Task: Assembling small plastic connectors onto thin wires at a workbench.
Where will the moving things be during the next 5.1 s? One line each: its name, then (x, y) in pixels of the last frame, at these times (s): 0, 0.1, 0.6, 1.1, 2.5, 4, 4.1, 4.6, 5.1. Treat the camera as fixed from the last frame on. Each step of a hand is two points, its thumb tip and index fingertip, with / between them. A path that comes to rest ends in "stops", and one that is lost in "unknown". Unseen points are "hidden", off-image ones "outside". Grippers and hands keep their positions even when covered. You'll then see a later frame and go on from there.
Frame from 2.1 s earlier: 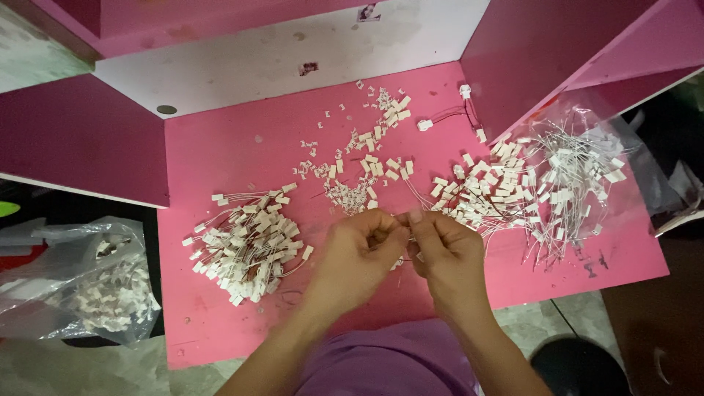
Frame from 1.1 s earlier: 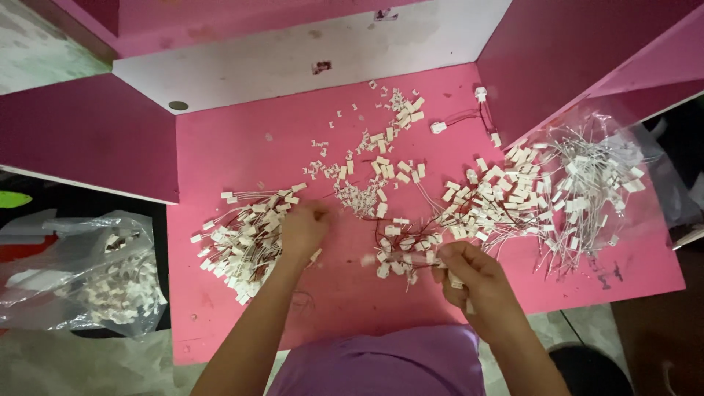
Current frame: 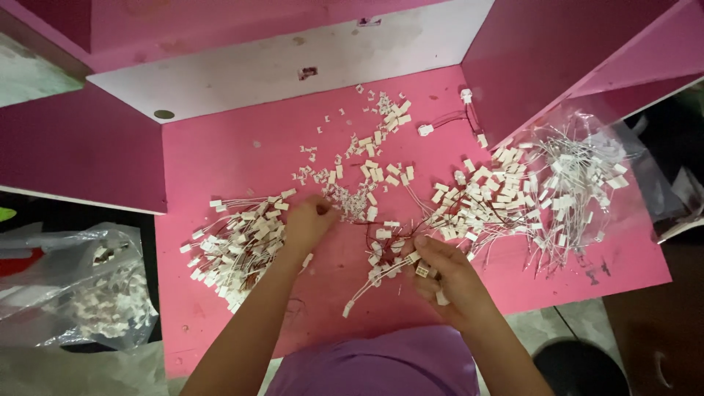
white wire harness with connectors: (381, 277) (373, 276) (386, 274) (390, 270) (388, 259) hidden hidden hidden hidden
red wire harness with white connectors: hidden hidden hidden hidden hidden (387, 265) (387, 257) (414, 265) (405, 276)
white plastic connector housing: (422, 268) (415, 268) (417, 273) (414, 268) (410, 282) hidden hidden hidden hidden
white plastic connector housing: (442, 297) (435, 295) (436, 298) (432, 296) (428, 311) hidden hidden hidden (437, 299)
left hand: (337, 212)/(328, 207) (344, 210)/(340, 206) (387, 249)/(394, 231) (397, 263)/(401, 242) (382, 267)/(387, 250) (383, 274)/(374, 274) (380, 270)/(377, 278) (385, 246)/(391, 258) (400, 257)/(407, 256)
right hand: (423, 239)/(406, 254) (414, 239)/(398, 252) (405, 246)/(396, 247) (412, 236)/(406, 241) (410, 243)/(396, 252) (401, 261)/(398, 266) (411, 257)/(406, 260) (420, 263)/(436, 285) (422, 265)/(423, 296)

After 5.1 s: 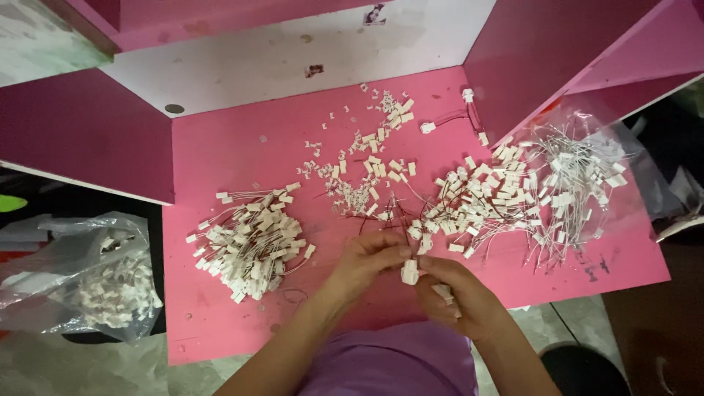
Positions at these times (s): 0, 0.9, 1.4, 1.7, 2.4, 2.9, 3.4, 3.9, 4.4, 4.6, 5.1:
red wire harness with white connectors: (410, 270) (384, 295) (380, 291) (365, 298) (364, 305) (366, 305) (359, 297) (399, 242) (395, 248) (396, 255) (396, 260)
white plastic connector housing: hidden hidden hidden (439, 264) (421, 248) (419, 246) (412, 246) (408, 241) (409, 246) (424, 251) (425, 251)
left hand: (405, 251)/(412, 251) (415, 250)/(415, 248) (412, 253)/(413, 254) (394, 256)/(392, 260) (397, 264)/(394, 268) (398, 264)/(394, 269) (393, 255)/(388, 261) (396, 244)/(393, 252) (386, 244)/(382, 255) (335, 210)/(338, 211) (347, 209)/(341, 205)
right hand: (427, 259)/(428, 289) (438, 231)/(429, 229) (434, 236)/(421, 232) (446, 232)/(422, 226) (436, 238)/(429, 237) (434, 238)/(413, 229) (417, 245)/(403, 232) (420, 242)/(409, 225) (421, 247)/(409, 232) (439, 245)/(429, 240) (432, 243)/(424, 244)

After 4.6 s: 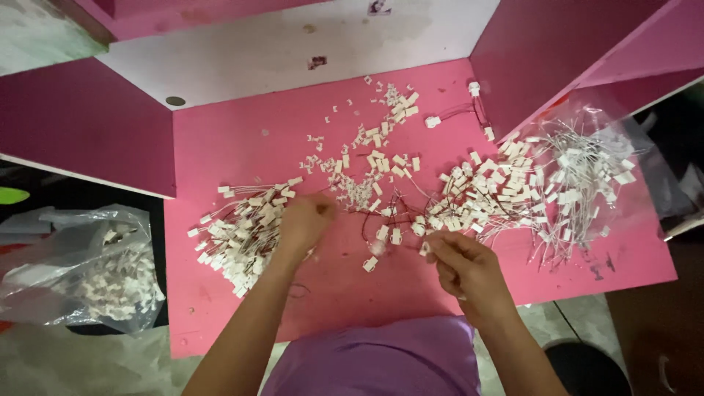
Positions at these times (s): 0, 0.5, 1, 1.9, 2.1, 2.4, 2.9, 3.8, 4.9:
red wire harness with white connectors: (396, 253) (396, 257) (389, 255) (389, 246) (401, 223) (404, 225) (411, 229) (447, 273) (446, 256)
white plastic connector housing: (425, 249) (425, 249) (413, 246) (407, 228) (408, 221) (410, 223) (414, 228) (465, 254) (451, 237)
left hand: (334, 207)/(338, 208) (347, 206)/(341, 202) (345, 197)/(338, 196) (400, 222)/(403, 207) (401, 230)/(405, 210) (401, 233)/(403, 212) (401, 237)/(405, 217) (410, 242)/(410, 236) (412, 242)/(405, 239)
right hand: (439, 243)/(429, 238) (432, 240)/(425, 242) (416, 238)/(412, 241) (416, 218)/(407, 216) (422, 218)/(417, 216) (426, 217)/(418, 216) (426, 219)/(421, 223) (465, 236)/(456, 247) (463, 224)/(473, 214)

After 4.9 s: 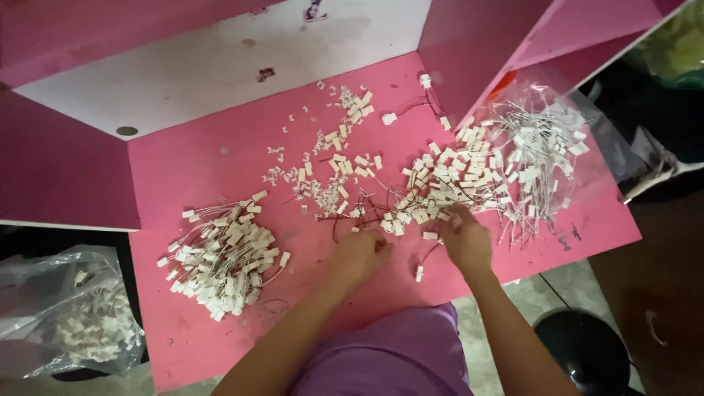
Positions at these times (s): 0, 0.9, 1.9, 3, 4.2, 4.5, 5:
red wire harness with white connectors: (427, 255) (384, 299) (408, 259) (403, 270) (381, 297) (383, 291) (404, 240)
white plastic connector housing: (430, 235) (413, 277) (447, 242) (439, 244) hidden hidden hidden
thin white wire with connector: hidden (390, 224) (417, 221) (417, 228) (386, 256) (397, 246) (399, 241)
left hand: (390, 246)/(383, 244) (383, 200)/(387, 201) (402, 227)/(408, 228) (407, 237)/(416, 238) (392, 266)/(386, 269) (389, 257)/(382, 264) (389, 250)/(378, 261)
right hand: (440, 222)/(449, 211) (404, 257)/(407, 258) (439, 214)/(432, 213) (434, 215)/(427, 216) (413, 217)/(413, 213) (403, 222)/(407, 216) (415, 215)/(405, 223)

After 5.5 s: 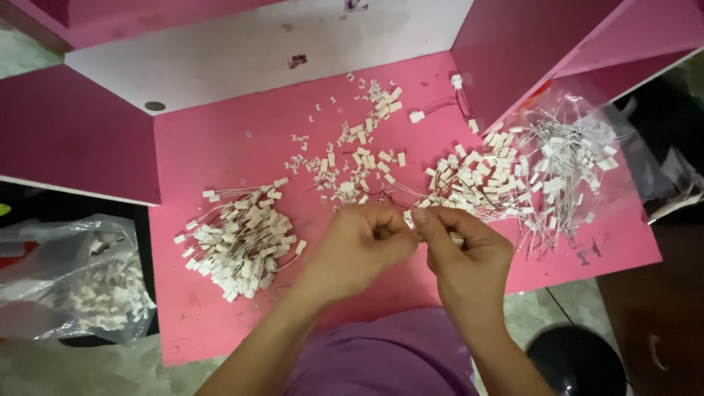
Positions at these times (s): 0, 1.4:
thin white wire with connector: (415, 232) (393, 239)

